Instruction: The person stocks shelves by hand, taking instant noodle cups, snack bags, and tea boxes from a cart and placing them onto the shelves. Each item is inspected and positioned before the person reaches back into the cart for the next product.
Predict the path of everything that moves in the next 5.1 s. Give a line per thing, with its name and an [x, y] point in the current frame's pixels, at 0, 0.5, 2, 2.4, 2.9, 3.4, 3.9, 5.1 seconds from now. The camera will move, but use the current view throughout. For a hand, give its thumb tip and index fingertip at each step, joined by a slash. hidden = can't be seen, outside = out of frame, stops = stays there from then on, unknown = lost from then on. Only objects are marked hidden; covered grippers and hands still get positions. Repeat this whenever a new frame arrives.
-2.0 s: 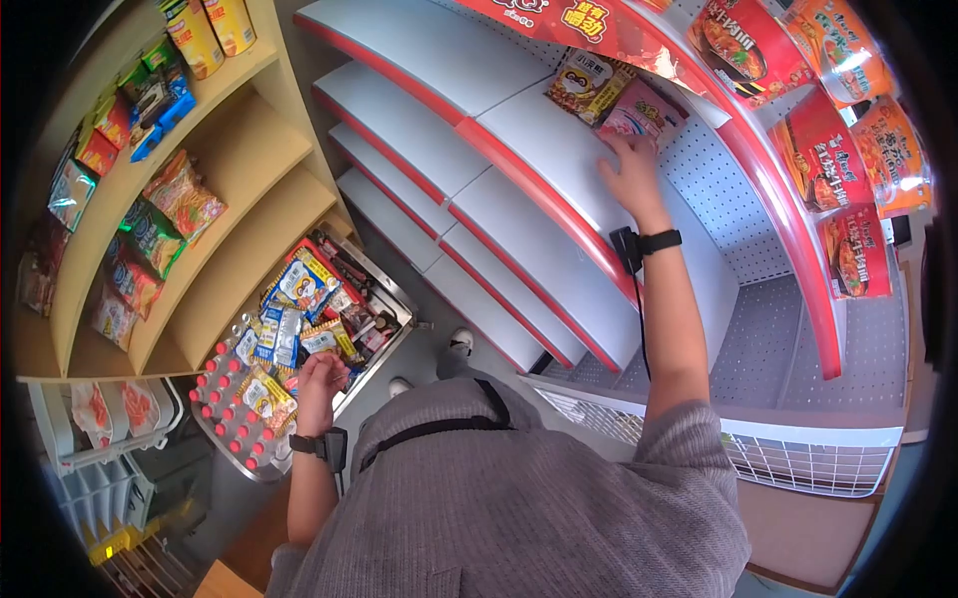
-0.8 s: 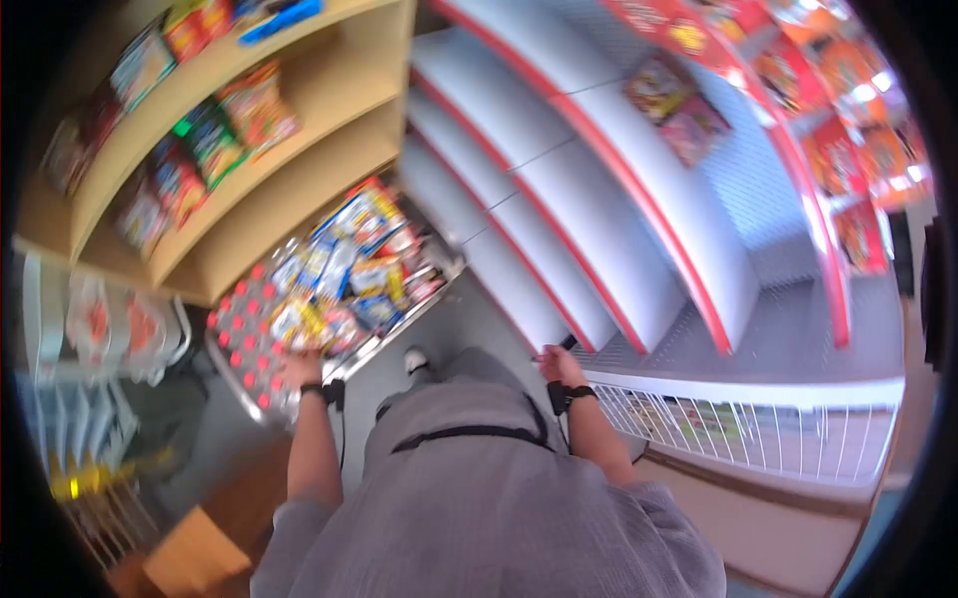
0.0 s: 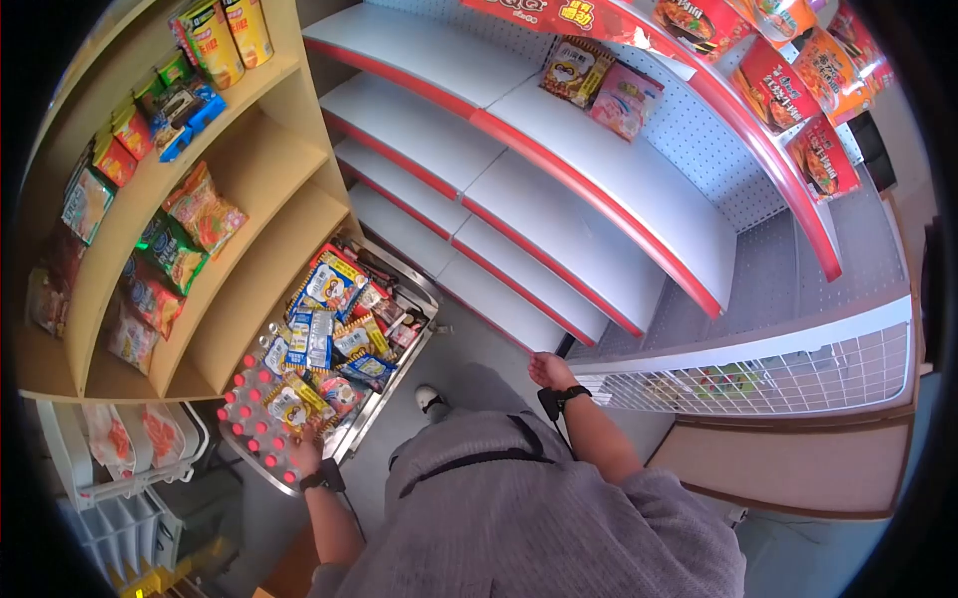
yellow raccoon noodle snack bag: [296, 405] [310, 367] [570, 87] [565, 82] [566, 74] [564, 72] [566, 70] [559, 73]
left hand: [306, 424]/[304, 425] [316, 400]/[307, 387] [415, 299]/[425, 294] [403, 318]/[412, 314] [404, 328]/[412, 325] [395, 350]/[403, 345] [393, 359]/[399, 355] [401, 365]/[410, 364]
right hand: [536, 354]/[531, 356] [532, 347]/[529, 350] [581, 94]/[584, 83] [576, 98]/[580, 76] [566, 102]/[566, 90] [547, 99]/[544, 88] [546, 101]/[542, 89] [562, 112]/[568, 104]

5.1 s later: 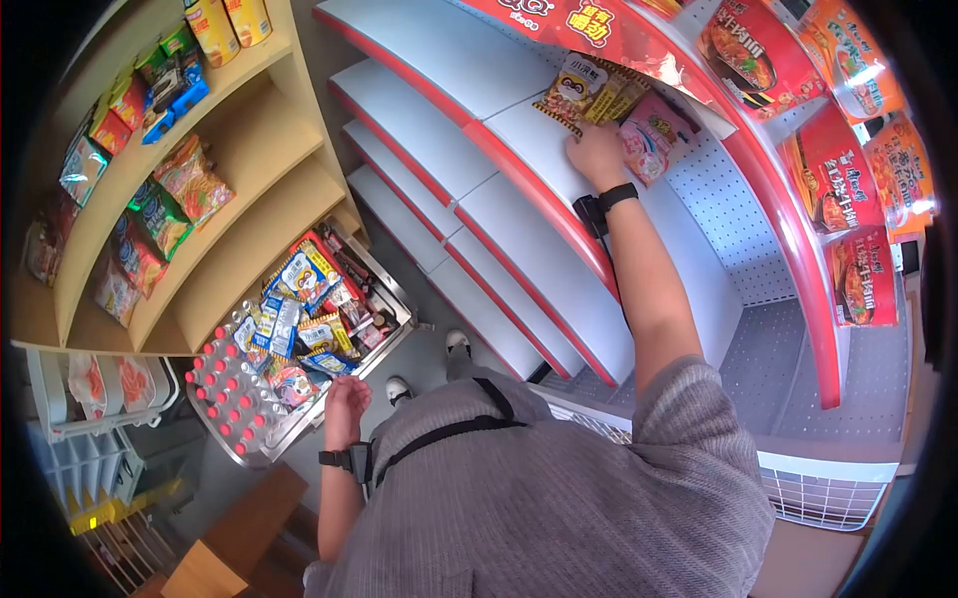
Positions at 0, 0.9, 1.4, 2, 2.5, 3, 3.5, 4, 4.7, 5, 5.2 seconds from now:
pink snack bag: [657, 136] [657, 136] [657, 136] [657, 136] [642, 131] [633, 130] [631, 131] [632, 133] [660, 131] stops
left hand: [346, 379]/[355, 380] [349, 377]/[358, 377] [348, 372]/[357, 371] [352, 367]/[361, 368] [352, 372]/[360, 372] [356, 369]/[364, 367] [355, 369]/[363, 368] [350, 372]/[357, 371] [303, 389]/[304, 393] stops
right hand: [573, 138]/[585, 128] [592, 129]/[596, 137] [590, 125]/[594, 134] [594, 131]/[594, 131] [652, 86]/[656, 91] [641, 75]/[648, 68] [635, 76]/[647, 70] [640, 83]/[646, 82] [482, 317]/[479, 319] [499, 356]/[495, 358] [493, 372]/[489, 375]

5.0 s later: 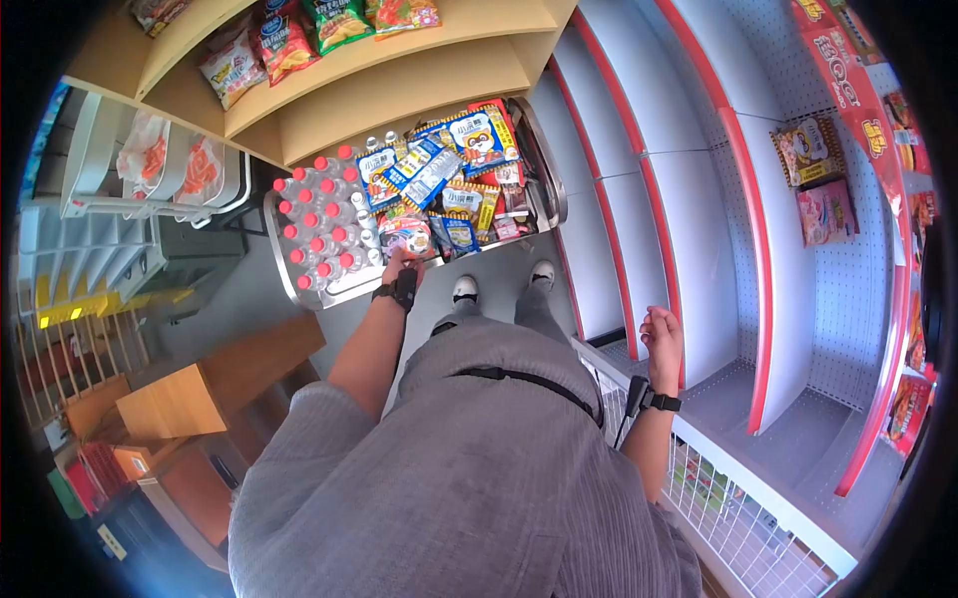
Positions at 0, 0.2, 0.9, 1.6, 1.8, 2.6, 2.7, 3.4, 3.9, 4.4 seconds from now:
red and black cartoon snack bag: [404, 233] [405, 238] [409, 255] [488, 222] [558, 206] [815, 232] [832, 239] [821, 211] [820, 211] [828, 210]
left hand: [397, 247]/[406, 251] [401, 247]/[411, 248] [401, 273]/[409, 267] [452, 249]/[461, 223] [511, 240]/[520, 211] [574, 230]/[587, 235] [553, 232]/[565, 236] [523, 251]/[530, 252] [519, 249]/[528, 254] [509, 251]/[516, 256]
right hand: [656, 311]/[649, 311] [640, 322]/[632, 323] [626, 288]/[618, 289] [529, 249]/[520, 224] [575, 225]/[567, 197] [806, 257]/[813, 241] [826, 258]/[830, 251] [821, 227]/[828, 237] [824, 232]/[827, 247] [802, 219]/[804, 214]

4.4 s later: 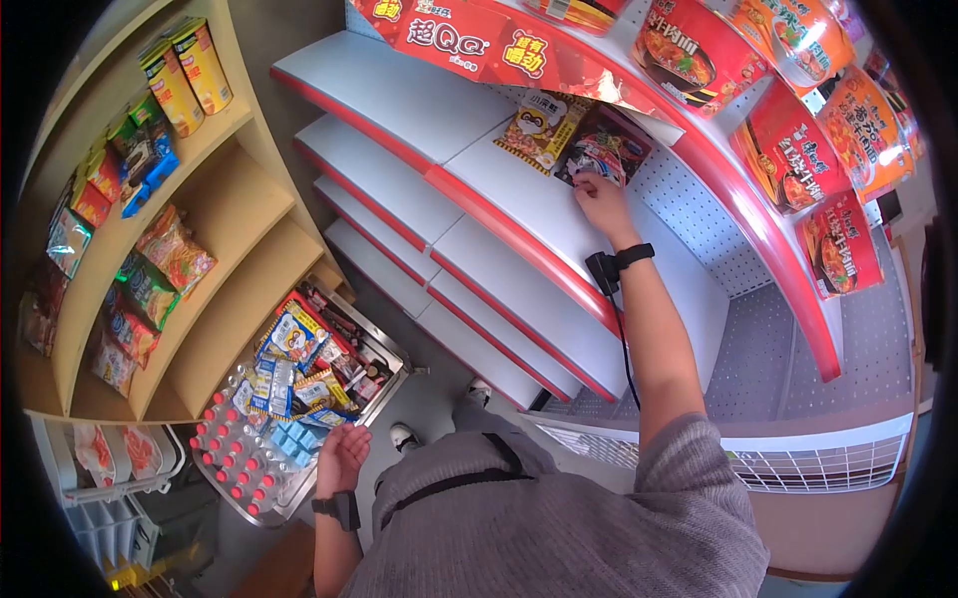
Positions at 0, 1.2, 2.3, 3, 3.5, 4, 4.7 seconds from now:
blue raccoon noodle snack bag: [281, 389] [281, 389] [281, 389] [284, 387] [269, 382] [347, 402] [559, 256]
left hand: [338, 428]/[349, 427] [341, 446]/[350, 445] [317, 451]/[322, 451] [282, 407]/[289, 410] [260, 396]/[262, 394] [328, 417]/[344, 398] [361, 406]/[377, 407]
right hand: [580, 188]/[581, 181] [517, 156]/[505, 144] [463, 320]/[447, 309] [509, 420]/[506, 422] [490, 396]/[489, 397] [390, 406]/[367, 371] [576, 290]/[603, 264]

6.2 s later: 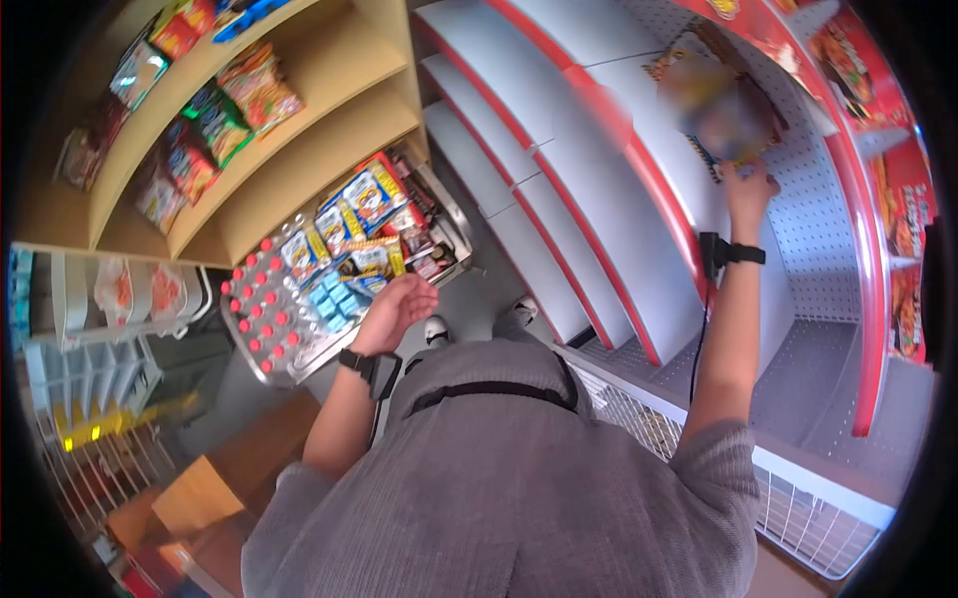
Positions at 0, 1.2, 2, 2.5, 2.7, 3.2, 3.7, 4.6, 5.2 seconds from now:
blue raccoon noodle snack bag: hidden [365, 293] [465, 311] [671, 109] [689, 91] [683, 76] stops
yellow raccoon noodle snack bag: [373, 260] [373, 260] [373, 260] [373, 260] [373, 260] [373, 260] [379, 263] [389, 268] [392, 297]
left hand: [411, 279]/[423, 286] [358, 299]/[360, 294] [439, 299]/[458, 291] [379, 288]/[387, 273] [366, 299]/[373, 287] [382, 299]/[389, 290] [389, 300]/[397, 292] [374, 260]/[375, 244] [383, 302]/[379, 298]
right hand: [725, 161]/[747, 158] [597, 297]/[600, 288] [489, 314]/[485, 262] [690, 125]/[698, 120] [699, 86]/[709, 80] [690, 85]/[695, 66] [665, 98]/[666, 74] [602, 340]/[603, 330] [520, 311]/[517, 302]

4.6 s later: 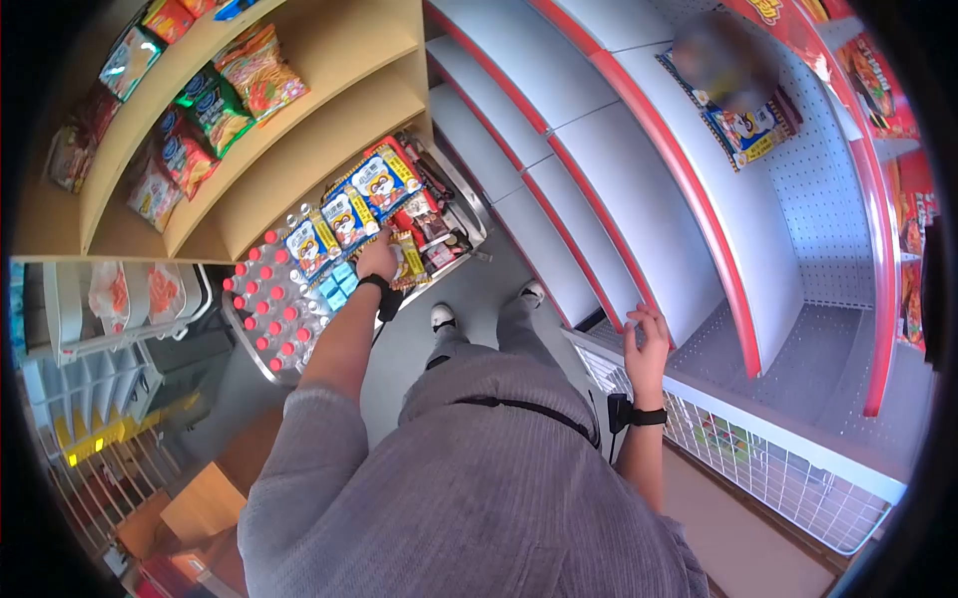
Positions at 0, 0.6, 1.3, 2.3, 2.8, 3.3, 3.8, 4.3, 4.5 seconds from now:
yellow raccoon noodle snack bag: [404, 257] [416, 287] [566, 261] [746, 124] stops
left hand: [388, 249]/[388, 232] [405, 293]/[401, 289] [507, 247]/[509, 225] [440, 258]/[449, 249] [441, 267]/[451, 259] [336, 346]/[347, 340] [321, 415]/[329, 407] [320, 410]/[326, 401] [321, 401]/[328, 392]
right hand: [631, 325]/[633, 316] [552, 298]/[549, 289] [579, 305]/[570, 293] [731, 161]/[744, 145] [723, 176]/[746, 160] [451, 271]/[445, 254] [395, 211]/[387, 196] [392, 200]/[398, 188] [395, 198]/[391, 194]

